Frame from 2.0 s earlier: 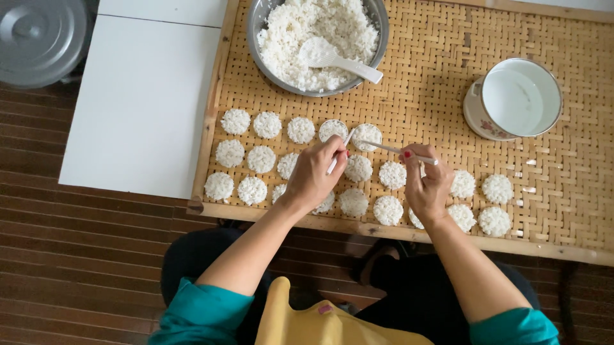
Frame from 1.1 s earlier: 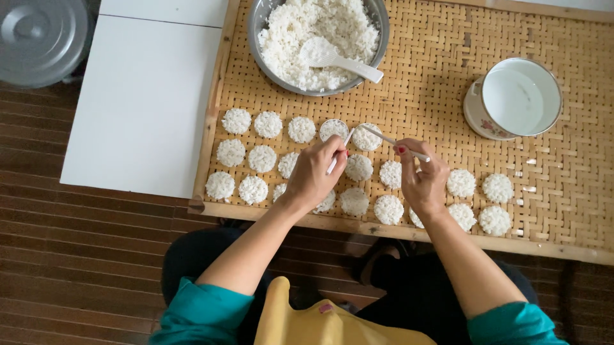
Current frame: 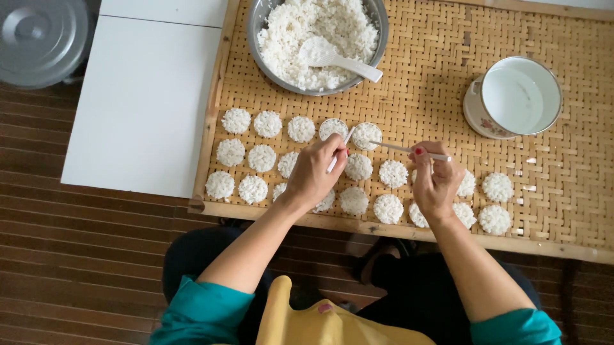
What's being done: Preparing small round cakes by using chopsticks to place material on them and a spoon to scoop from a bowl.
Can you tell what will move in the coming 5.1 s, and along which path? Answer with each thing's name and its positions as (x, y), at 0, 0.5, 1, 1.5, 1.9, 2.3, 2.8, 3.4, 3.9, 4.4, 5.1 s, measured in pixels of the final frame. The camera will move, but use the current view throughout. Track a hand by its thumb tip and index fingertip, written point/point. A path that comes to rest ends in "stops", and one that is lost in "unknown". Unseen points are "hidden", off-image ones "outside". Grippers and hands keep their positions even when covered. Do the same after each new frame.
white chopstick: (340, 150) (342, 151) (342, 152) (344, 155) (343, 154) (342, 151) (341, 153) (337, 151) (334, 144) stops
white chopstick: (410, 150) (412, 151) (419, 146) (407, 141) (411, 142) (408, 140) (418, 142) (421, 148) (426, 153) (417, 157) (365, 143)
left hand: (345, 152)/(343, 153) (345, 152)/(345, 154) (346, 152)/(344, 154) (346, 158)/(346, 158) (345, 158)/(346, 155) (342, 158)/(345, 153) (344, 159)/(345, 152) (338, 158)/(342, 153) (337, 150)/(338, 144) (339, 149)/(341, 142) (330, 124)/(341, 132)
right hand: (423, 147)/(410, 150) (421, 147)/(413, 150) (433, 144)/(421, 145) (419, 141)/(409, 140) (421, 141)/(411, 141) (418, 141)/(408, 140) (428, 141)/(418, 139) (436, 144)/(424, 145) (442, 149)/(428, 151) (429, 150)/(420, 154) (380, 162)/(369, 156)

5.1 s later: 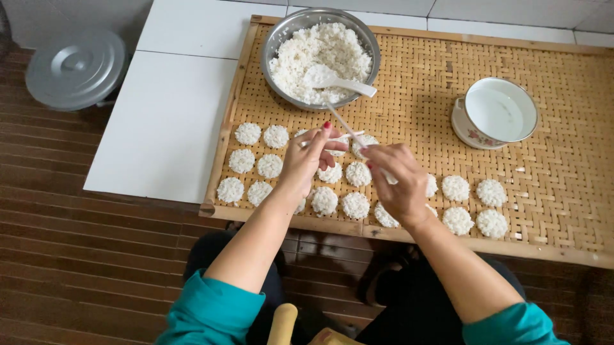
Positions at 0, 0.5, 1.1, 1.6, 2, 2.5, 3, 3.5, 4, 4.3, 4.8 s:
white chopstick: (332, 139) (264, 118) (301, 153) (270, 130) (273, 129) (274, 129) (276, 129) stops
white chopstick: (359, 142) (272, 134) (368, 135) (347, 166) (346, 171) (341, 174) (339, 176) (338, 180) (336, 207) stops
left hand: (329, 123)/(338, 135) (247, 112)/(262, 120) (290, 139)/(305, 154) (251, 121)/(272, 133) (256, 119)/(275, 129) (257, 121)/(276, 130) (259, 120)/(278, 131) (262, 121)/(279, 132) stops
right hand: (373, 159)/(363, 153) (344, 146)/(337, 139) (400, 136)/(386, 134) (357, 153)/(344, 164) (357, 157)/(349, 169) (351, 160)/(343, 172) (347, 163)/(340, 173) (344, 168)/(337, 177) (337, 203)/(335, 207) (337, 207)/(335, 207) (334, 209)/(333, 208)

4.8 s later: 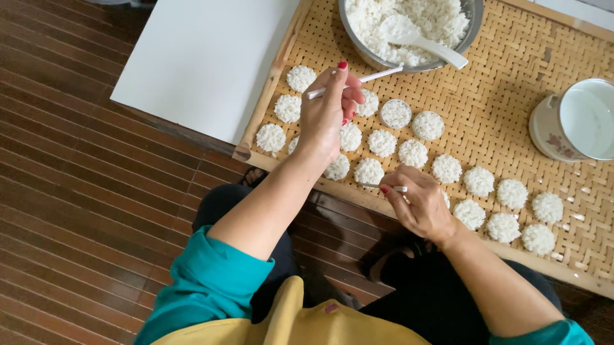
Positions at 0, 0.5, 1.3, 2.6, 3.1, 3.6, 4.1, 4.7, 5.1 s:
white chopstick: (355, 81) (355, 81) (356, 82) (360, 84) (379, 91) (364, 54) (357, 45) (361, 47) (362, 47)
white chopstick: (384, 187) (387, 186) (402, 172) (404, 161) (387, 110) (369, 84) (369, 68) stops
small round ring mold: (428, 126) (428, 126) (428, 126) (428, 126) (428, 126) (428, 126) (387, 111) stops
left hand: (340, 67)/(357, 85) (346, 69)/(358, 83) (347, 69)/(359, 84) (341, 67)/(359, 85) (377, 73)/(394, 89) (337, 42)/(358, 59) (330, 34)/(351, 51) (337, 38)/(355, 54) (339, 39)/(357, 54)
right hand: (385, 186)/(383, 185) (391, 183)/(387, 187) (412, 164)/(401, 173) (411, 160)/(404, 162) (411, 163)/(401, 152) (455, 112)/(452, 96) (395, 128)/(383, 90) (387, 130)/(386, 98) (384, 135)/(385, 88)

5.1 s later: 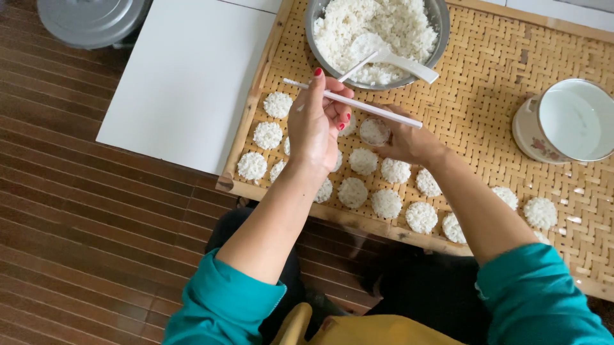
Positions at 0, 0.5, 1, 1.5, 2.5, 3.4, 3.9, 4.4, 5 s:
white chopstick: (340, 80) (338, 80) (338, 79) (339, 80) (346, 79) (303, 55) (294, 34) (301, 51) (300, 55)
white chopstick: (352, 103) (352, 103) (352, 102) (352, 103) (357, 102) (318, 73) (303, 58) (305, 39) (302, 43)
white plastic rice spoon: (389, 56) (389, 56) (389, 56) (389, 56) (389, 56) (389, 56) (387, 29) outside (377, 27)
small round ring mold: (375, 131) (376, 131) (375, 130) (375, 131) (448, 145) (441, 142) stops
left hand: (316, 74)/(336, 87) (316, 73)/(335, 87) (316, 73)/(335, 86) (317, 73)/(335, 87) (323, 72)/(340, 87) (282, 56)/(308, 63) (315, 56)/(319, 58) (324, 71)/(323, 61) (336, 76)/(318, 56)
right hand: (375, 155)/(372, 110) (378, 150)/(372, 102) (380, 148)/(368, 98) (376, 150)/(369, 100) (442, 156)/(446, 129) (447, 80)/(447, 71) (413, 48)/(405, 39) (413, 19)/(399, 7) (402, 41)/(393, 36)

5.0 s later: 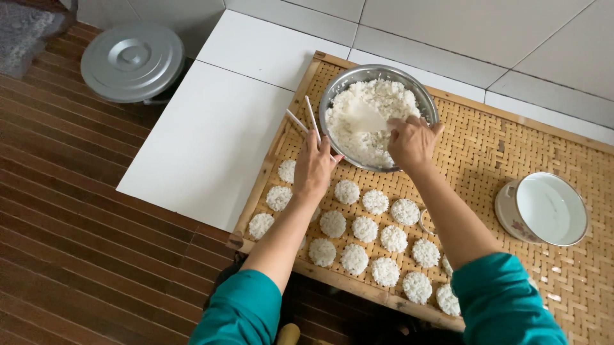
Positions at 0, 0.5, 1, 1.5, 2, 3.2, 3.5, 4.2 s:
white plastic rice spoon: (379, 122) (366, 131) (378, 113) (368, 121) (359, 119) (365, 134) (378, 134) (465, 199)
left hand: (341, 155)/(326, 137) (341, 156)/(328, 138) (342, 157)/(328, 137) (341, 157)/(327, 137) (341, 156)/(327, 135) (345, 155)/(329, 134) (344, 154)/(330, 135) (346, 149)/(332, 126)
right hand: (399, 132)/(391, 127) (376, 140)/(371, 133) (407, 122)/(393, 118) (381, 135)/(378, 128) (373, 132)/(368, 122) (376, 143)/(372, 132) (394, 148)/(390, 136) (483, 218)/(480, 210)

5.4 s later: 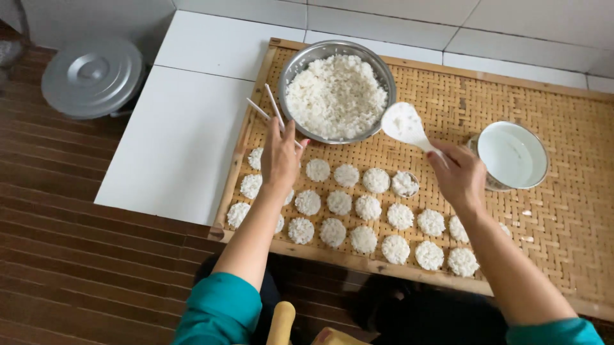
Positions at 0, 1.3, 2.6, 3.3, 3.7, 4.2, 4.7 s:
white chopstick: (274, 123) (269, 129) (275, 112) (304, 136) (295, 112) (287, 116) (393, 177)
white chopstick: (277, 113) (272, 123) (276, 99) (304, 109) (302, 135) (303, 127) (434, 177)
white plastic rice spoon: (416, 135) (331, 118) (432, 181) (432, 184) (416, 136) (347, 122) (346, 130)
left hand: (309, 141)/(292, 121) (304, 142)/(284, 123) (292, 128)/(291, 104) (314, 140)/(320, 118) (304, 136)/(309, 115) (295, 131)/(297, 112) (397, 189)/(404, 174)
right hand: (433, 153)/(431, 145) (346, 125)/(340, 119) (452, 200)/(450, 189) (453, 200)/(447, 192) (434, 155)/(431, 144) (364, 111)/(359, 100) (469, 167)/(460, 168)

